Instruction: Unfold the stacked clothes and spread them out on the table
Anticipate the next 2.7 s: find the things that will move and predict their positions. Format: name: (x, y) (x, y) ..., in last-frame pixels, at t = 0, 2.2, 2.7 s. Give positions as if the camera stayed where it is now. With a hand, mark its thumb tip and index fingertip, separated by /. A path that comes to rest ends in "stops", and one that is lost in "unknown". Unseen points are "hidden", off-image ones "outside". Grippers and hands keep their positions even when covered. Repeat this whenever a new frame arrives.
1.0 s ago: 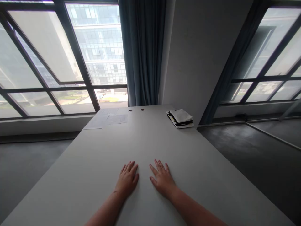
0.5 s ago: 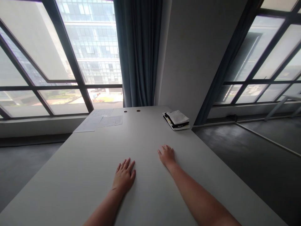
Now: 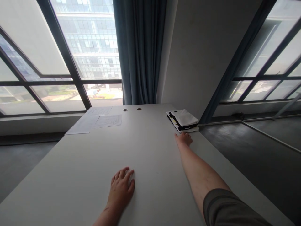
white T-shirt: (185, 117) (149, 176) (141, 192)
black T-shirt: (181, 126) (159, 222) (151, 215)
black T-shirt with yellow and white print: hidden (156, 207) outside
white T-shirt: (189, 130) (166, 213) outside
left hand: (130, 180)/(134, 171) (147, 217)/(144, 194) (124, 221)/(124, 225)
right hand: (176, 134)/(183, 135) outside outside/(158, 216)

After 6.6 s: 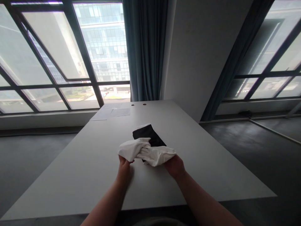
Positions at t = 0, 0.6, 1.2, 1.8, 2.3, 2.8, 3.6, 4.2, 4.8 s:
white T-shirt: (147, 153) (143, 154) (146, 170) (103, 121) (97, 126) stops
black T-shirt: (150, 135) (150, 135) (150, 135) (150, 135) (150, 135) (150, 135) (147, 137) (144, 141) (139, 143)
right hand: (171, 151)/(163, 151) (170, 150)/(164, 150) (159, 166)/(153, 159) (160, 157)/(157, 159) (159, 159)/(156, 161) (157, 159)/(156, 162) (152, 165)/(142, 159) (159, 155)/(156, 153) (163, 152)/(160, 142)

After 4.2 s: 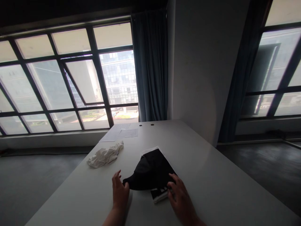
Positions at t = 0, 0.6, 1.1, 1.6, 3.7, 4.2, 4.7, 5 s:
black T-shirt: (151, 172) (146, 174) (148, 177) (152, 171) (107, 154) stops
black T-shirt with yellow and white print: (159, 191) (159, 191) (159, 191) (159, 191) (159, 191) (156, 174) (159, 178) (160, 181)
left hand: (125, 183)/(123, 171) (123, 178)/(121, 170) (143, 194)/(147, 191) (131, 180)/(132, 180) (120, 174)/(118, 170) (156, 197)/(153, 180) (146, 189)/(147, 179) (143, 188)/(146, 184)
right hand: (171, 190)/(167, 187) (175, 186)/(171, 173) (170, 194)/(167, 179) (175, 187)/(177, 172) (164, 210)/(157, 211) (173, 189)/(168, 175) (159, 209)/(148, 199) (160, 218)/(154, 219)

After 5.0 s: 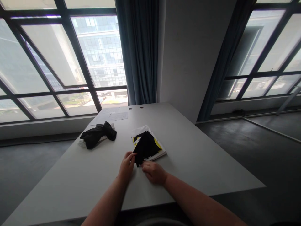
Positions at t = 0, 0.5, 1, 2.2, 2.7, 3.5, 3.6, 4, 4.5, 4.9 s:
black T-shirt with yellow and white print: (147, 146) (137, 147) (136, 151) (136, 152) (135, 154) (121, 163) (120, 161) (93, 99) (96, 134) (96, 134)
left hand: (134, 156)/(136, 154) (127, 165)/(128, 159) (128, 161)/(130, 158) (99, 164)/(102, 163) (100, 165)/(100, 163) (124, 158)/(128, 155) (121, 149)/(124, 146) (89, 83)/(89, 85) (102, 145)/(100, 142) (121, 157)/(120, 152)
right hand: (147, 173)/(143, 174) (151, 161)/(145, 154) (158, 151)/(157, 145) (172, 147)/(169, 143) (163, 151)/(162, 149) (152, 162)/(150, 160) (151, 163)/(149, 161) (151, 164)/(149, 162) (151, 165)/(149, 167) (156, 158)/(152, 150)

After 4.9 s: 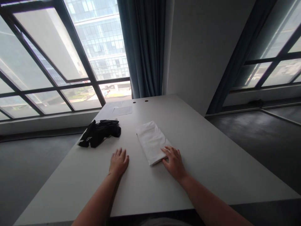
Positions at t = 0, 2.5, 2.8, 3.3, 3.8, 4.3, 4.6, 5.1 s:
white T-shirt: (153, 143) (143, 146) (147, 142) (122, 134) (100, 128) stops
black T-shirt with pink print: hidden (160, 162) (160, 162) (160, 162) (160, 162) (153, 144) (155, 145) (151, 145)
left hand: (126, 156)/(126, 150) (145, 162)/(143, 151) (139, 144)/(137, 141) unknown
right hand: (165, 158)/(160, 150) (170, 154)/(166, 149) (175, 152)/(173, 147) (180, 150)/(178, 147) (169, 156)/(166, 148) (168, 147)/(167, 147) (160, 161)/(155, 156) (158, 156)/(157, 153)

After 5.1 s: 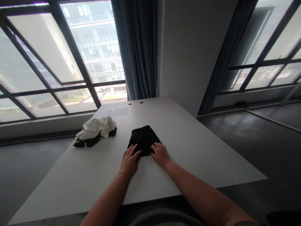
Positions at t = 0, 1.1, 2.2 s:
black T-shirt with pink print: (144, 141) (146, 142) (144, 150)
left hand: (133, 158)/(139, 150) (118, 152)/(115, 146) (120, 161)/(118, 159)
right hand: (151, 151)/(151, 149) (164, 142)/(164, 137) (185, 145)/(184, 142)

